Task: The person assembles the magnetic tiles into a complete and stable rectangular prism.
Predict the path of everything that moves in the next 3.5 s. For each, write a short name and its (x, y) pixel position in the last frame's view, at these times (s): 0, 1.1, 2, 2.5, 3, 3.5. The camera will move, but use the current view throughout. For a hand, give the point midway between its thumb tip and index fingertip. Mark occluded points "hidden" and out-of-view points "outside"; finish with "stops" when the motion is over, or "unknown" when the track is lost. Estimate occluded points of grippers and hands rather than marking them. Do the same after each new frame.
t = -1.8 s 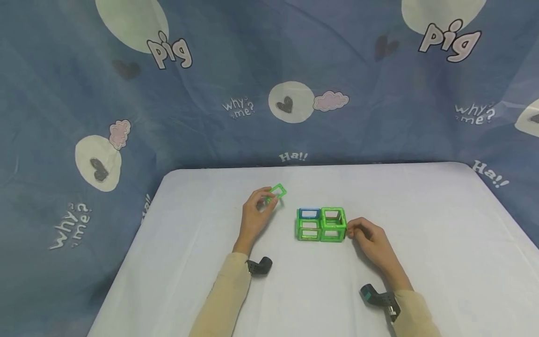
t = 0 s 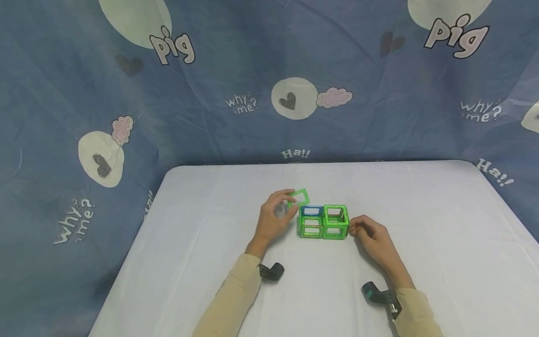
green square magnetic tile: (299, 198) (309, 209) (312, 212) stops
left hand: (289, 204) (298, 213) (303, 218) stops

